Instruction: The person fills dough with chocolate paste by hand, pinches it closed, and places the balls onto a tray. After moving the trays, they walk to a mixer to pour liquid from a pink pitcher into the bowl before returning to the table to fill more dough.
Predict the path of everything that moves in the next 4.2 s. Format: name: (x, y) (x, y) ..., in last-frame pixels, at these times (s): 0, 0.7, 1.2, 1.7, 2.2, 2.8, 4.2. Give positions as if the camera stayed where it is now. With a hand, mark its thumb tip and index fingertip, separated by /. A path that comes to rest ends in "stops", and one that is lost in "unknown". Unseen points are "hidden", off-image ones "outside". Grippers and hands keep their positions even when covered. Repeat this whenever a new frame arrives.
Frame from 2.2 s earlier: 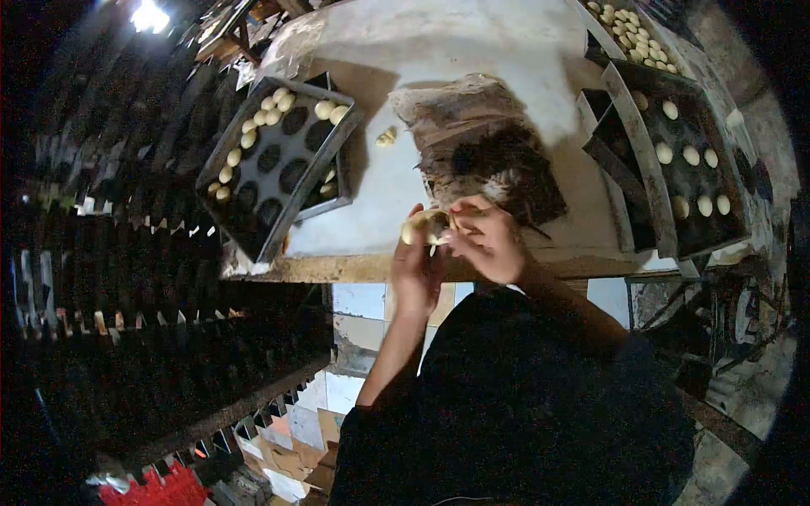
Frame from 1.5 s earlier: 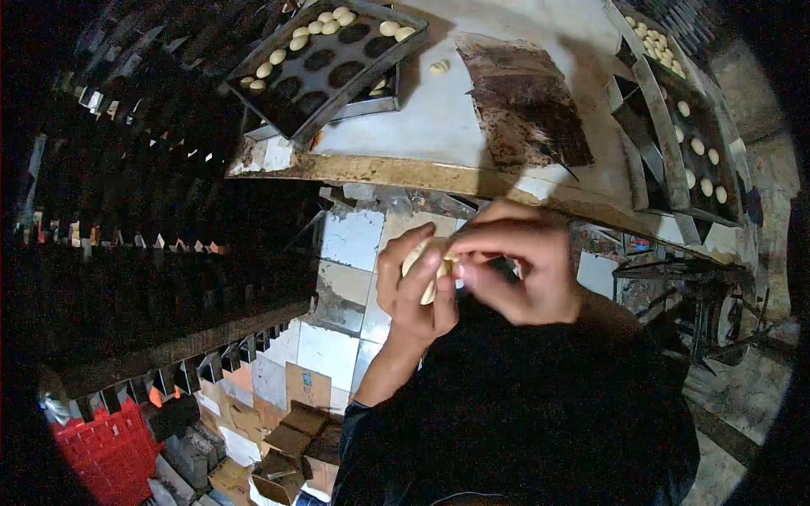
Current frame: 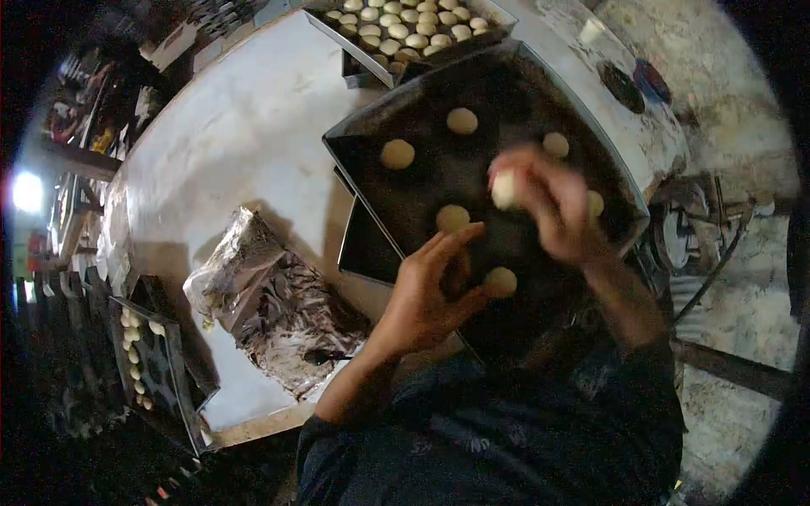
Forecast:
metal baking tray with dark round marks: (154, 373) (154, 373) (155, 376) (180, 339) (459, 201) (510, 202) (493, 190)
pale dough ball: (506, 190) (505, 103) (505, 103) (505, 103) hidden hidden hidden
pale dough ball: (155, 326) (155, 326) (155, 326) (226, 306) (595, 254) (604, 274) (307, 504)
pale dough ball: (165, 330) (165, 330) (165, 330) (257, 338) (589, 297) (596, 309) (596, 309)
pale dough ball: (134, 335) (134, 335) (134, 335) (142, 258) (552, 123) (576, 152) (576, 152)
left hand: (491, 284)/(479, 237) (246, 415)/(230, 408) (185, 448)/(184, 444) (195, 484)/(193, 478) (289, 327)/(280, 312) (560, 288)/(575, 243) outside
right hand: (517, 179)/(502, 171) (404, 162)/(379, 121) (180, 452)/(171, 449) (282, 405)/(265, 346) (605, 322)/(609, 299) (607, 327)/(612, 298) outside/(295, 495)

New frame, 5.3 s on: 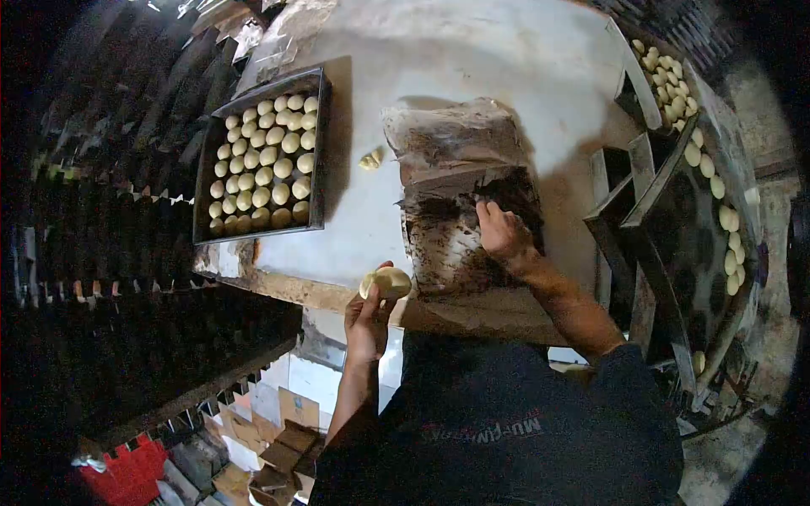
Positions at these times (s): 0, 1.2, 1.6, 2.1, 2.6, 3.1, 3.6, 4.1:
pale dough ball: (386, 283) (383, 331) (326, 461) (342, 482) (512, 456) (637, 347) (668, 234) (668, 234)
pale dough ball: (699, 362) (699, 362) (699, 362) (699, 362) (699, 362) (699, 362) (699, 362) (718, 361)
chocolate-coated spoon: (478, 202) (509, 294) (509, 294) (509, 294) (509, 294) (509, 294) hidden hidden
left hand: (372, 285)/(383, 268) (410, 380)/(363, 354) (326, 493)/(312, 474) (301, 499)/(338, 499) (569, 501)/(601, 456) (667, 355)/(668, 339) (655, 349)/(666, 313) (629, 385)/(639, 366)
right hand: (485, 217)/(482, 199) (383, 380)/(391, 356) (327, 490)/(324, 478) outside (559, 490)/(562, 470) (675, 376)/(685, 362) (697, 269)/(709, 236) (715, 370)/(727, 360)

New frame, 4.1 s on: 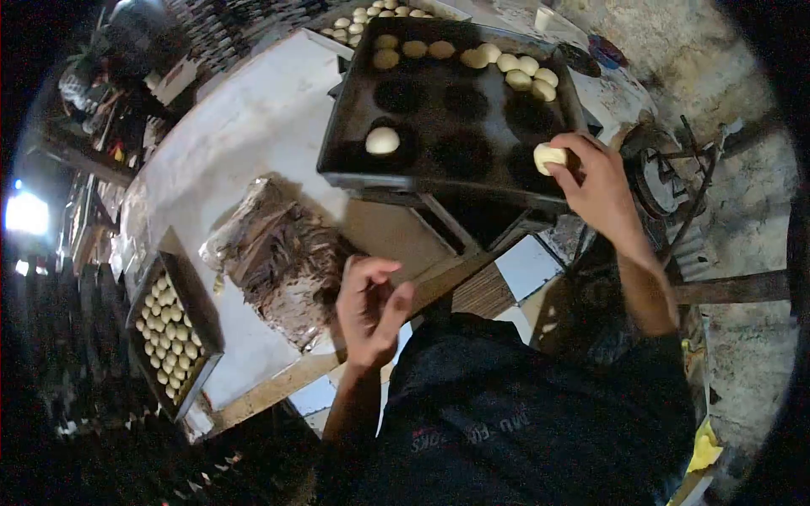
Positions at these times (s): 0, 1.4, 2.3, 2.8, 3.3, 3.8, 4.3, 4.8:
pale dough ball: (549, 158) (264, 373) (263, 305) (265, 355) outside (322, 496) (428, 340) (445, 244)
chocolate-coated spoon: hidden (339, 280) (281, 296) (311, 304) (342, 311) stops
left hand: (407, 290)/(395, 267) (246, 381)/(254, 361) (241, 313)/(254, 297) (244, 369)/(250, 347) outside outside/(303, 486) (497, 357)/(394, 289) (503, 231)/(490, 221)
right hand: (559, 169)/(556, 145) (341, 293)/(329, 282) (294, 294)/(276, 285) (270, 365)/(271, 348) outside outside (476, 350)/(462, 334) (500, 239)/(480, 215)

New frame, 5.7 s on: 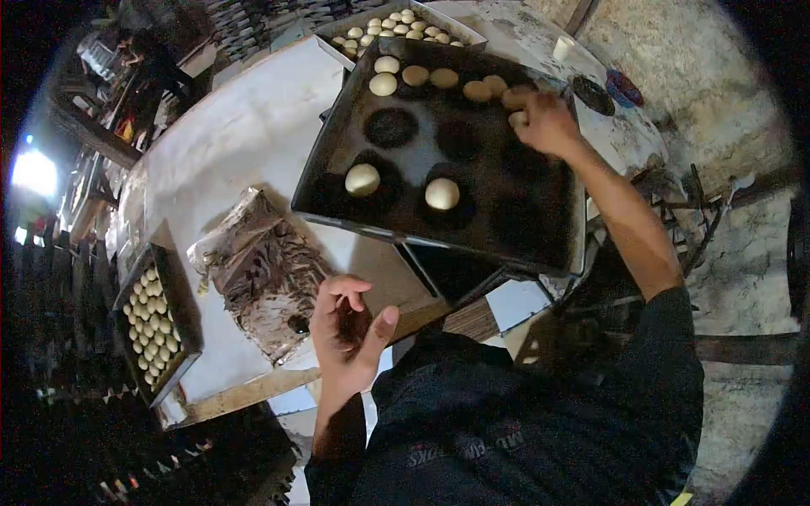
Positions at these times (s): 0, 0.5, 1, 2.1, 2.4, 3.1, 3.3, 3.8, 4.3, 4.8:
pale dough ball: (519, 120) (323, 414) (265, 462) (210, 350) (212, 339) (221, 358) (208, 405) outside outside (350, 431)
chocolate-coated spoon: (301, 325) (301, 325) (301, 325) (275, 271) (276, 275) (288, 325) (307, 331) stops
left hand: (398, 311)/(366, 286) (325, 429)/(299, 401) (250, 468)/(261, 462) (204, 354)/(209, 337) (207, 343)/(212, 329) (209, 364)/(220, 349) (226, 411)/(214, 387) outside outside (413, 442)/(322, 343)
right hand: (523, 116)/(517, 100) (324, 453)/(298, 426) (253, 456)/(254, 445) (272, 275)/(271, 267) (269, 279)/(263, 273) (267, 346)/(261, 332) (212, 418)/(209, 401) outside outside (392, 419)/(373, 408)

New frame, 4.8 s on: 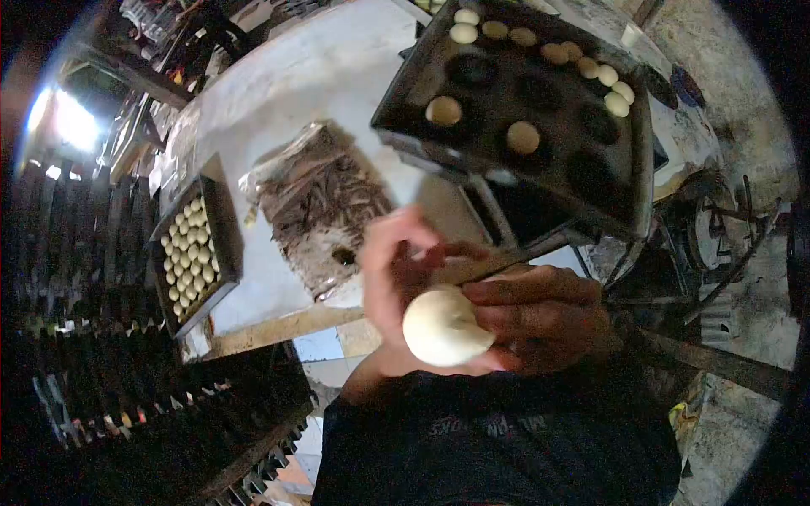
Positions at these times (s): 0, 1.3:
pale dough ball: (444, 326) (510, 93)
left hand: (504, 357)/(420, 223) (396, 328)/(385, 325)
right hand: (472, 336)/(466, 309) (537, 71)/(518, 8)

